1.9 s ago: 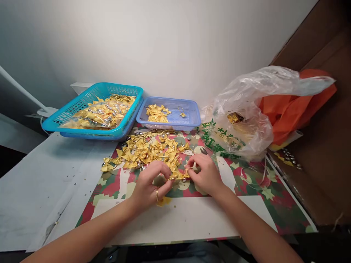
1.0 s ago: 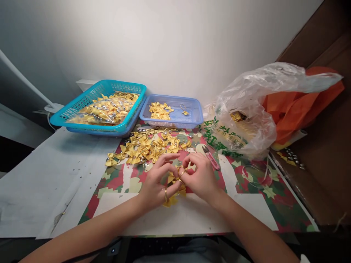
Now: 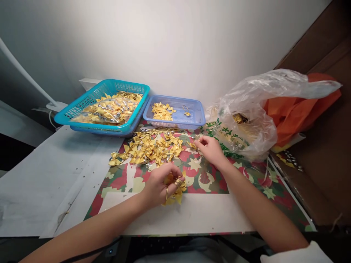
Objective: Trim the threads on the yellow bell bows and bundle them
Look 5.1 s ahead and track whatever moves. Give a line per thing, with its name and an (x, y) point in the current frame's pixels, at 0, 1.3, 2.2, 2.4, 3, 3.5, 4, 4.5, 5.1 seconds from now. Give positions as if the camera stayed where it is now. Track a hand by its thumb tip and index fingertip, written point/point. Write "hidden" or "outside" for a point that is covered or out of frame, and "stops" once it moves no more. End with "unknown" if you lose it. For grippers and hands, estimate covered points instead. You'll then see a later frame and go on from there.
bunch of yellow bell bows: (175, 190) (175, 191) (175, 192) (175, 193) (175, 191) (173, 184) (172, 192) (178, 203) (181, 213)
left hand: (182, 177)/(180, 180) (181, 179)/(180, 182) (181, 179)/(180, 182) (180, 179)/(180, 183) (178, 180)/(180, 183) (177, 172)/(176, 175) (175, 180)/(180, 175) (183, 192)/(181, 197) (189, 204)/(184, 207)
right hand: (196, 142)/(197, 147) (195, 133)/(199, 135) (198, 133)/(196, 133) (186, 140)/(191, 144) (175, 134)/(174, 137) (192, 135)/(189, 131) (183, 178)/(179, 180) (189, 142)/(188, 142) (174, 142)/(171, 144)

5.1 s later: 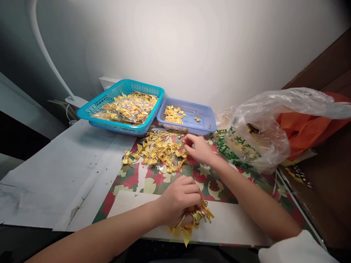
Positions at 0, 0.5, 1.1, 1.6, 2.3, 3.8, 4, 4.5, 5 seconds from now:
bunch of yellow bell bows: (193, 218) (193, 219) (193, 220) (189, 203) (189, 200) (194, 232) stops
left hand: (201, 210)/(196, 213) (201, 209)/(197, 213) (201, 210)/(197, 213) (196, 190)/(190, 195) (195, 186)/(195, 183) (202, 219)/(202, 227) (202, 220)/(202, 226) (202, 220)/(201, 225) (200, 221)/(201, 223)
right hand: (186, 146)/(183, 147) (176, 144)/(181, 142) (179, 145)/(176, 133) (195, 134)/(197, 137) (200, 182)/(199, 188) (168, 159)/(163, 158) (163, 169)/(163, 158) (172, 160)/(167, 153) (181, 156)/(178, 151)

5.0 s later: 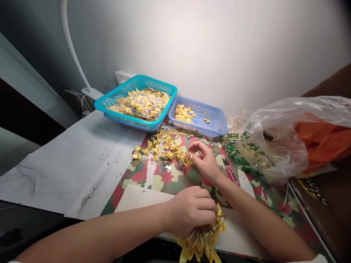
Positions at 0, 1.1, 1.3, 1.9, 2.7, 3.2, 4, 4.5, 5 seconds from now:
bunch of yellow bell bows: (203, 237) (202, 236) (202, 235) (203, 233) (194, 191) (193, 184) (187, 218) (199, 201) (208, 203)
left hand: (208, 225)/(210, 227) (209, 226)/(209, 227) (208, 227)/(208, 227) (205, 225)/(207, 225) (198, 172)/(191, 175) (201, 173)/(192, 172) (199, 216)/(197, 217) (199, 189)/(200, 190) (207, 189)/(208, 190)
right hand: (191, 156)/(188, 151) (179, 153)/(177, 147) (178, 153)/(175, 147) (188, 143)/(185, 138) (223, 156)/(223, 149) (228, 189)/(218, 185) (225, 181)/(223, 175) (223, 184)/(220, 181) (219, 174)/(220, 170)

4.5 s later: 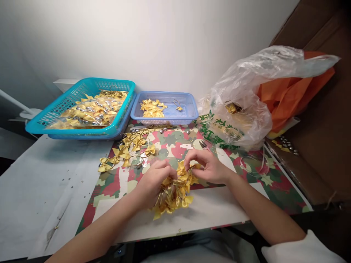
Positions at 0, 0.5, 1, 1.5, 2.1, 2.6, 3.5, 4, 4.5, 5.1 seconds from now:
bunch of yellow bell bows: (172, 194) (180, 194) (175, 185) (174, 185) (173, 186) (173, 190) (176, 198) stops
left hand: (173, 182)/(174, 183) (179, 181)/(180, 182) (175, 169)/(177, 166) (176, 171)/(174, 170) (172, 171)/(180, 169) (170, 172)/(177, 175) (174, 186)/(181, 188) (173, 182)/(180, 185) (169, 180)/(180, 179) (171, 181)/(179, 181)
right hand: (195, 170)/(187, 169) (190, 162)/(188, 158) (183, 173)/(182, 170) (185, 170)/(178, 168) (183, 176)/(175, 163) (184, 177)/(176, 166) (175, 153)/(172, 153) (150, 142)/(152, 143) (151, 144)/(148, 139) (144, 135)/(146, 131)

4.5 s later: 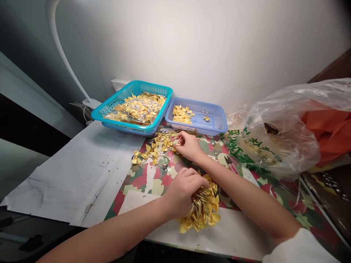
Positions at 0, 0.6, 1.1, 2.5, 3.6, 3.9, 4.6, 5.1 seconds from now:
bunch of yellow bell bows: (201, 207) (200, 207) (201, 206) (197, 196) (192, 193) (195, 194) (197, 192) (199, 195)
left hand: (195, 188)/(207, 190) (197, 189)/(205, 192) (197, 190)/(206, 194) (190, 178)/(200, 171) (192, 173)/(201, 173) (191, 172)/(200, 176) (195, 175)/(204, 170) (188, 174)/(206, 173)
right hand: (178, 147)/(176, 141) (174, 137)/(176, 134) (171, 137)/(173, 137) (203, 179)/(204, 182) (205, 181)/(201, 181) (209, 183)/(207, 180) (205, 181)/(205, 184) (210, 182)/(204, 179)

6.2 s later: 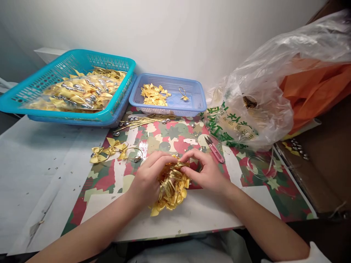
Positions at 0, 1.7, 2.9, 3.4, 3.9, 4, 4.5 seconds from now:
bunch of yellow bell bows: (172, 187) (154, 185) hidden (189, 162) (181, 163) stops
thin white tie string: (269, 167) (257, 169) (304, 188) (259, 182) (249, 171) (230, 182) (223, 178)
left hand: (175, 171)/(178, 165) (145, 160)/(154, 173) unknown
right hand: (182, 169)/(181, 165) (259, 170)/(258, 172) (323, 158)/(312, 144) (256, 174)/(240, 171) (260, 176)/(243, 158) (242, 195)/(238, 193) (233, 188)/(233, 185)

